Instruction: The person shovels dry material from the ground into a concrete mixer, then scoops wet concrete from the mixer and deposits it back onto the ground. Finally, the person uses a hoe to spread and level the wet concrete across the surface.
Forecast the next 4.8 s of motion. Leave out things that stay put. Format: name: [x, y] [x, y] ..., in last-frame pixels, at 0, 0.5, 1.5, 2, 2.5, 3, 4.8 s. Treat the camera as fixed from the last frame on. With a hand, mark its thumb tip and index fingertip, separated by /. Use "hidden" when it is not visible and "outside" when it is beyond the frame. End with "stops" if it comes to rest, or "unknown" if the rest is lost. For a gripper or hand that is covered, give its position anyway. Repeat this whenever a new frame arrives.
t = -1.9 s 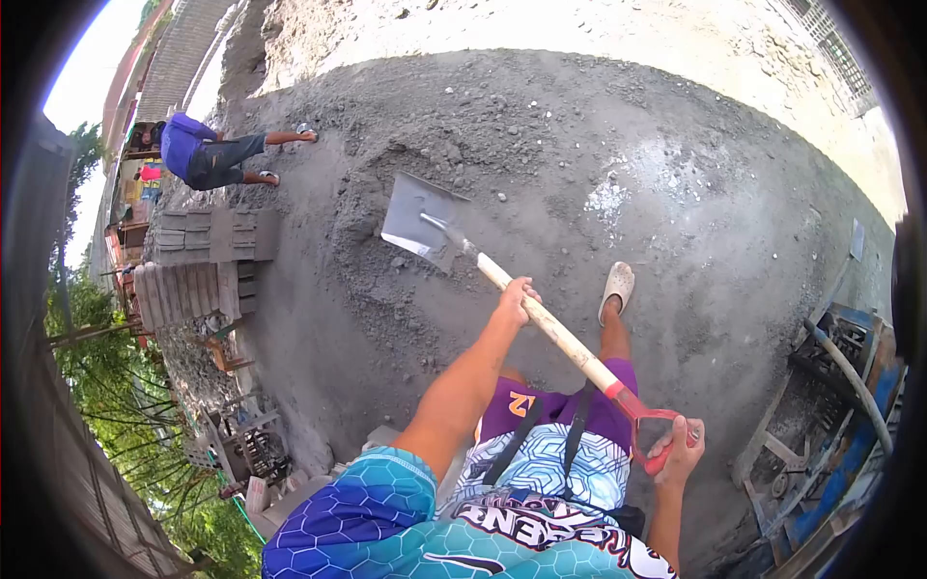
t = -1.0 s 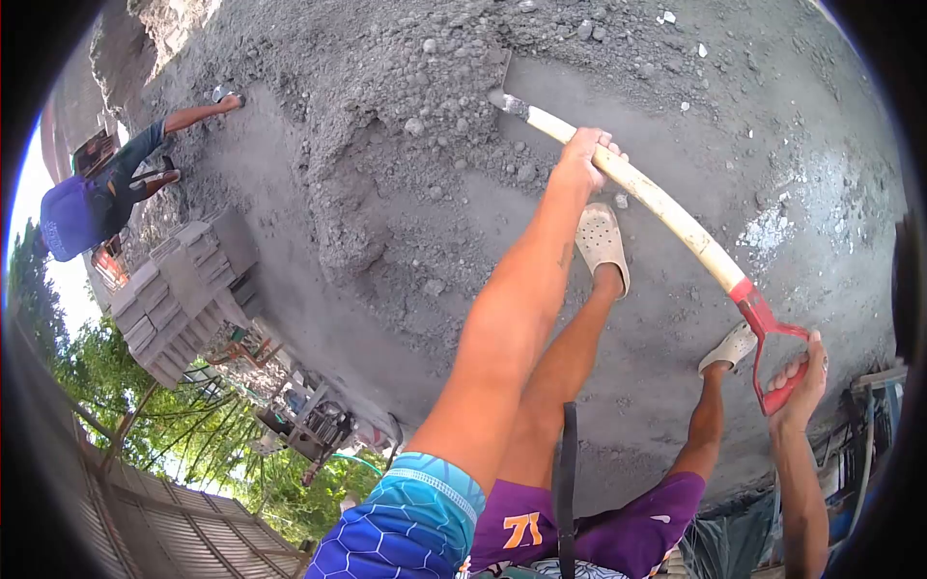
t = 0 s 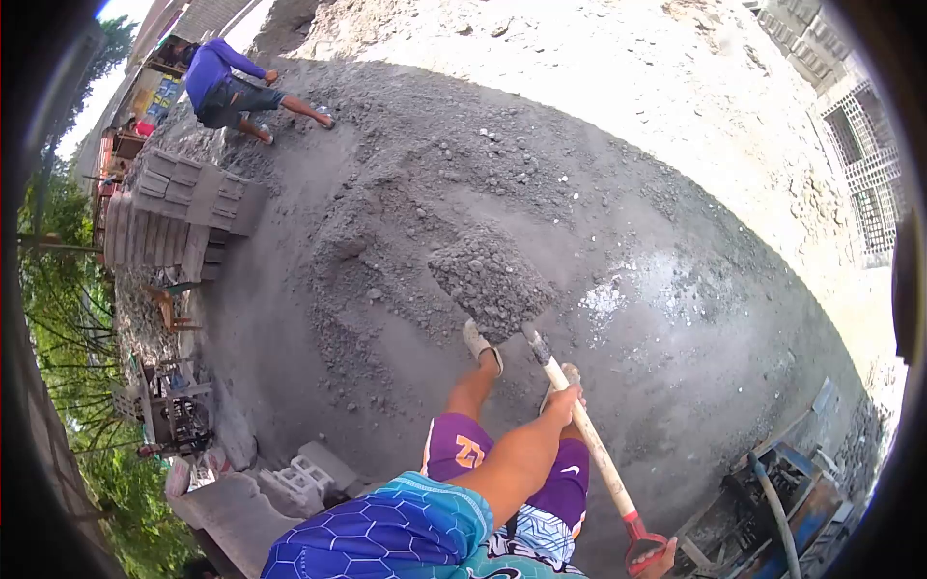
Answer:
shovel with wooden shaft and red D-grip: [558, 379] [432, 509] outside [285, 530] [538, 447] [426, 312] hidden

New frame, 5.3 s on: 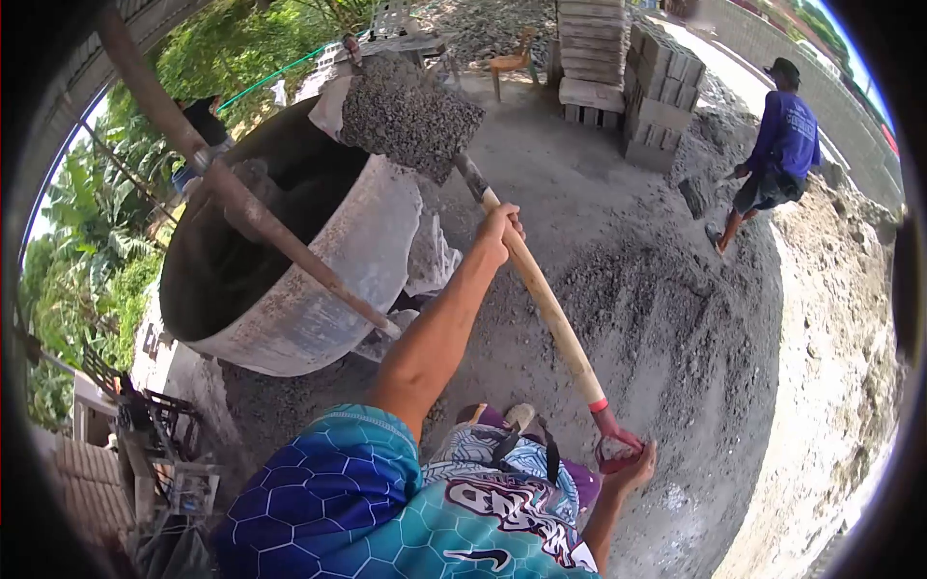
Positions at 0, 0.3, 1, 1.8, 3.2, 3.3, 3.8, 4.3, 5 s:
shovel with wooden shaft and red D-grip: [510, 239] [406, 290] [552, 471] [555, 386] [594, 327] [593, 340] [475, 263] [394, 284] [572, 404]
left hand: [516, 210]/[511, 218] [396, 242]/[399, 254] [552, 480]/[548, 483] [434, 433]/[440, 447] [529, 373]/[535, 378] [523, 398]/[530, 403] [453, 442]/[465, 443] [464, 447]/[471, 446] [477, 467]/[480, 477]
right hand: [655, 443]/[636, 453] [582, 427]/[597, 425] [591, 483]/[557, 492] [570, 373]/[570, 378] [602, 328]/[601, 330] [601, 335]/[602, 338] [468, 267]/[475, 268] [371, 299]/[378, 299] [568, 412]/[570, 415]

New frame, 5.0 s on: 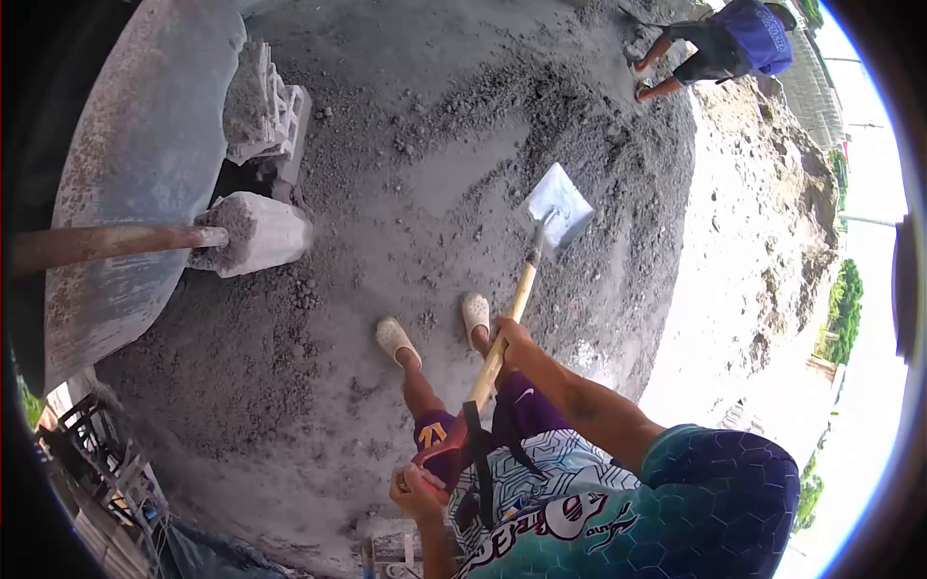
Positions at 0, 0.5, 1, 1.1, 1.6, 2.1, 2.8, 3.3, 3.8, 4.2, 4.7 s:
shovel with wooden shaft and red D-grip: [508, 327] [467, 278] [541, 165] [539, 162] [522, 171] [456, 107] [148, 171] [553, 339] [459, 385] [561, 299] [656, 230]
left hand: [409, 467]/[418, 477] [404, 376]/[408, 385] [476, 195]/[483, 203] [468, 189]/[474, 198] [409, 219]/[417, 225] [327, 386]/[349, 389] [349, 474]/[358, 470] [431, 519]/[447, 525] [393, 488]/[403, 497] [515, 392]/[533, 396] [613, 290]/[614, 304]
right hand: [493, 321]/[495, 326] [452, 295]/[452, 300] [538, 160]/[540, 163] [539, 154]/[541, 157] [525, 164]/[525, 167] [439, 101]/[446, 106] [107, 239]/[123, 234] [519, 339]/[521, 344] [435, 404]/[437, 407] [547, 291]/[545, 297] [651, 214]/[651, 220]

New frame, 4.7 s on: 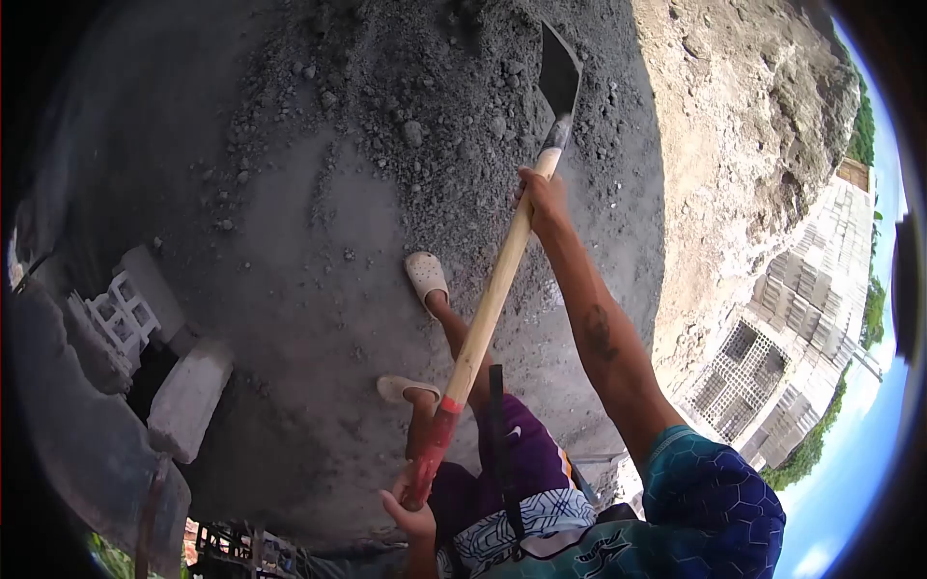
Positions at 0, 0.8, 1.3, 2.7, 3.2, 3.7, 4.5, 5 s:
shovel with wooden shaft and red D-grip: [514, 243] [443, 319] [404, 214] [400, 295] [391, 422] [364, 413] [378, 475] [402, 498]
left hand: [383, 491]/[415, 477] [354, 538]/[385, 540] [328, 429]/[359, 438] [370, 481]/[394, 487] [411, 563]/[422, 558] [361, 527]/[378, 531] [365, 563]/[378, 562] outside
right hand: [518, 173]/[525, 181] [437, 282]/[447, 281] [416, 156]/[432, 162] [410, 205]/[419, 209] [383, 414]/[395, 410] [375, 339]/[386, 337] [391, 419]/[398, 422] [399, 473]/[402, 471]

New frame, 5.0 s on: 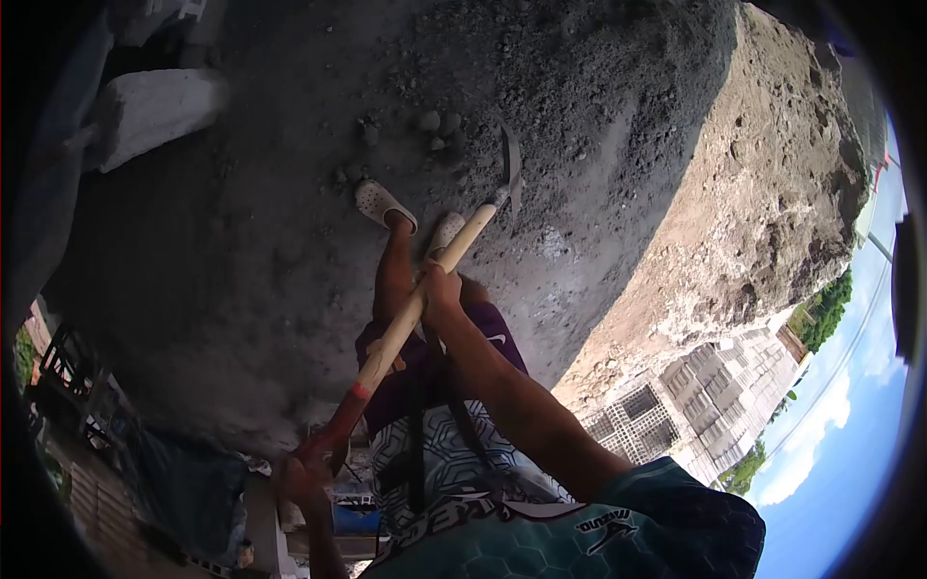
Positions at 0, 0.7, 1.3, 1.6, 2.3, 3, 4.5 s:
shovel with wooden shaft and red D-grip: [420, 294] [455, 365] [425, 368] [334, 419] [350, 480] [264, 416] [372, 511]
left hand: [297, 458]/[307, 461] [397, 525]/[411, 522] [379, 500]/[391, 505] [316, 528]/[326, 532] [306, 578]/[296, 571] [225, 500]/[220, 499] [314, 557]/[307, 551]
right hand: [426, 263]/[425, 266] [442, 345]/[444, 347] [422, 315]/[423, 319] [340, 369]/[344, 371] [392, 373]/[395, 381] [262, 398]/[262, 401] [343, 491]/[342, 492]

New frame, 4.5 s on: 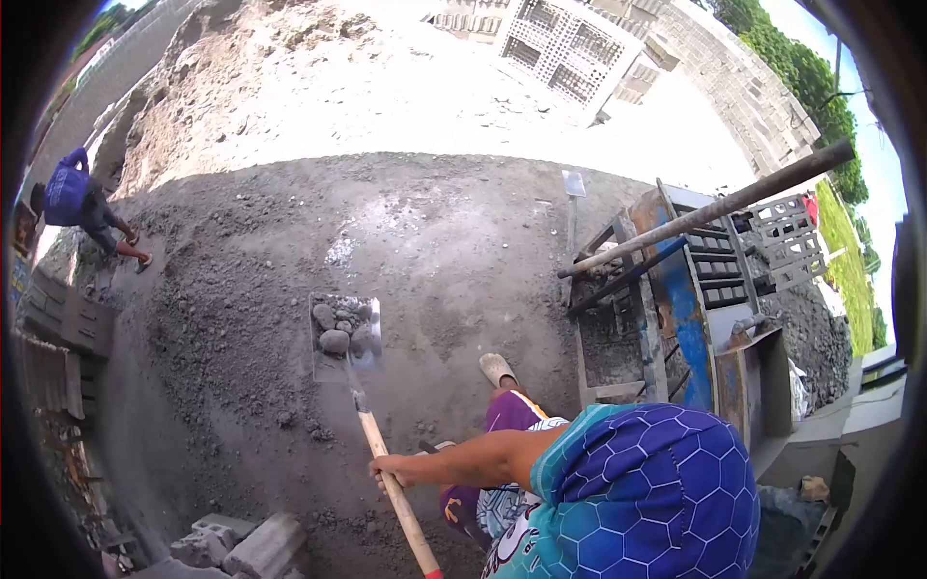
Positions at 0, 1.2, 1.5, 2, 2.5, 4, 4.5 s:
shovel with wooden shaft and red D-grip: [377, 441] [510, 316] [420, 465] [436, 569] [312, 508] [173, 374] [174, 378]
left hand: [403, 544]/[405, 547] [495, 489]/[487, 488] outside outside outside/[358, 571] [175, 439]/[181, 435] [187, 455]/[190, 452]
right hand: [371, 467]/[376, 468] [490, 352]/[492, 356] [416, 465]/[420, 465] outside [331, 515]/[334, 514] [175, 363]/[185, 365] [178, 370]/[177, 368]

